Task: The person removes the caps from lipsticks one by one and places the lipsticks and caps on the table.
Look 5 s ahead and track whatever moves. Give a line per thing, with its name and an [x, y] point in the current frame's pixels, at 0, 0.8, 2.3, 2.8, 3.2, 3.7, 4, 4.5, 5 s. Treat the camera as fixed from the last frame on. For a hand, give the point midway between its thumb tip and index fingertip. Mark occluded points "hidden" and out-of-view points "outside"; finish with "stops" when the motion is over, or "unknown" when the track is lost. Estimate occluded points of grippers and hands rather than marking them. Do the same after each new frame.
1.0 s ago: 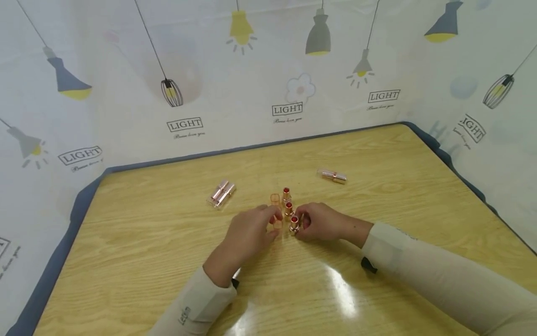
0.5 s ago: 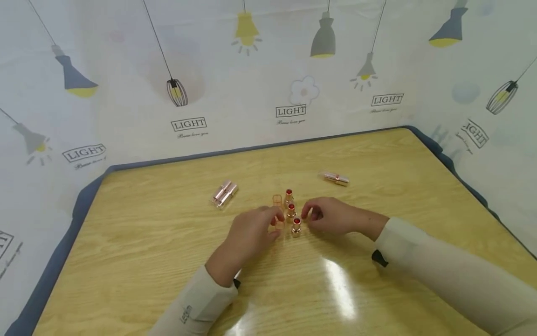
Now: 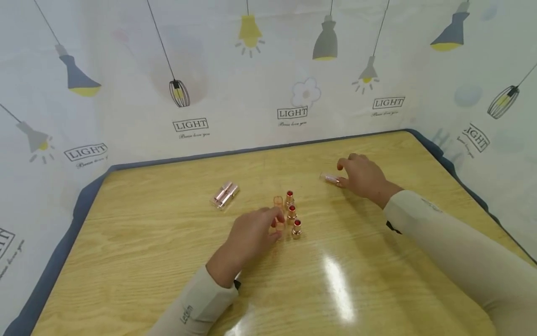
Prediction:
rose-gold lipstick with red tip: [338, 182] [331, 179] [333, 187] [324, 203] [316, 214] [312, 217] [311, 215] [315, 214] [315, 215]
clear pink lipstick cap: [326, 177] [325, 176] [321, 181] [307, 202] [298, 212] [296, 217] stops
left hand: [283, 226] [283, 227] [280, 223] [288, 204] [295, 211] [295, 215] stops
right hand: [336, 177] [329, 175] [326, 187] [314, 203] [307, 210] [305, 214] [304, 213] [306, 212] [309, 217]

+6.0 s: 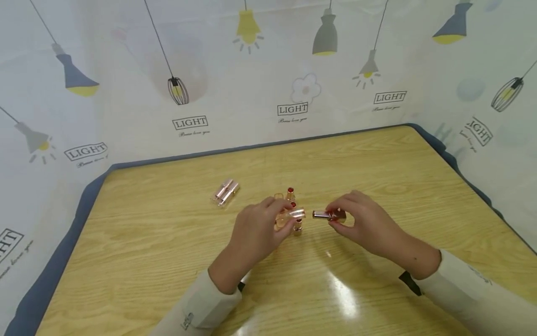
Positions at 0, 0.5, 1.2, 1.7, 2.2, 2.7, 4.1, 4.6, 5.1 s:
rose-gold lipstick with red tip: [330, 216] [322, 228] [316, 235] [313, 240] [310, 239] [308, 239] [306, 236] stops
right hand: [326, 217] [319, 228] [313, 236] [311, 242] [308, 241] [304, 240] [308, 240] stops

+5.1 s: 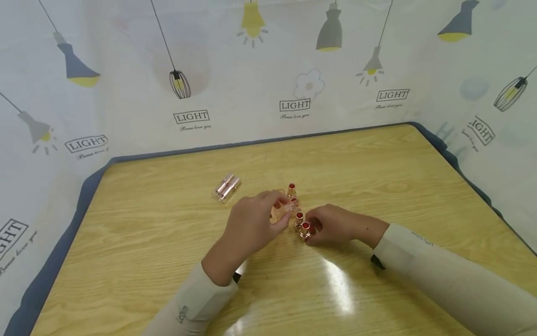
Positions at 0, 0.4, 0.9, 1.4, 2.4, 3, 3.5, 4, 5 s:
clear pink lipstick cap: [285, 209] [277, 208] [277, 209] [282, 213] [287, 218] [288, 224] [287, 228] stops
left hand: [287, 207] [281, 204] [283, 203] [285, 214] [290, 215] [289, 220] [290, 225] [290, 227] [287, 213]

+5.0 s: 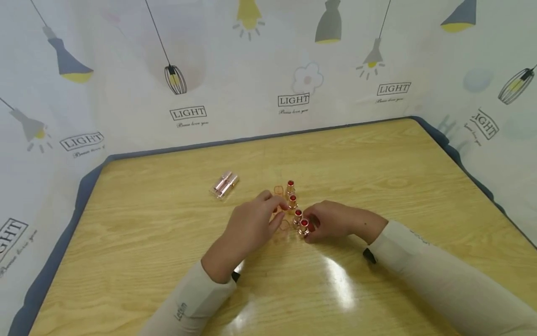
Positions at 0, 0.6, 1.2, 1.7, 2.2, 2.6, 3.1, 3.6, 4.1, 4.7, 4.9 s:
left hand: [285, 210] [282, 210] [281, 212] [280, 213] [280, 213] [281, 213] [277, 210] [258, 199] [236, 184] stops

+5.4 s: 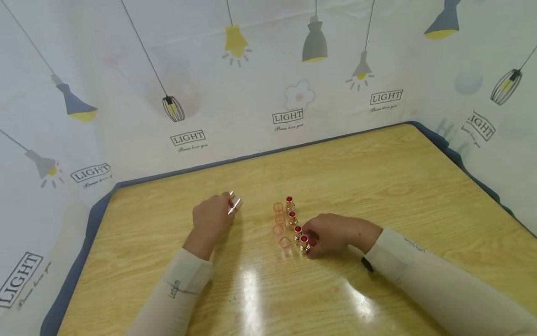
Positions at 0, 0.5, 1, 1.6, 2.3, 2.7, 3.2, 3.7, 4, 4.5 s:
rose-gold lipstick with red tip: [236, 203] [238, 208] [238, 209] [267, 201] [276, 203] [292, 209] [300, 217] stops
clear pink lipstick cap: hidden hidden [232, 219] [259, 211] [265, 212] [277, 216] [282, 220] stops
left hand: [235, 207] [237, 211] [240, 214] [264, 207] [270, 210] [281, 213] [288, 217] stops
right hand: [311, 247] [310, 246] [310, 246] [311, 246] [312, 227] [293, 211] [293, 218] [295, 217] [296, 217] [297, 221]

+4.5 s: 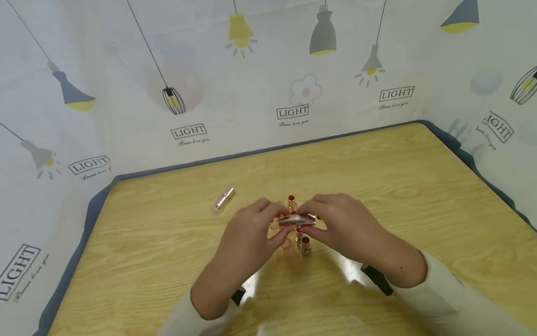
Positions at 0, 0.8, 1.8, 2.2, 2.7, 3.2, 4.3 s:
rose-gold lipstick with red tip: [305, 219] [307, 222] [307, 219] [306, 216] [308, 219] [316, 253] [313, 253]
clear pink lipstick cap: [286, 220] [287, 222] [285, 221] [279, 220] [275, 214] [275, 213] [277, 218]
left hand: [290, 220] [289, 222] [288, 220] [282, 217] stops
right hand: [299, 222] [302, 225] [304, 222] [306, 218] [308, 221] [314, 252] [310, 255]

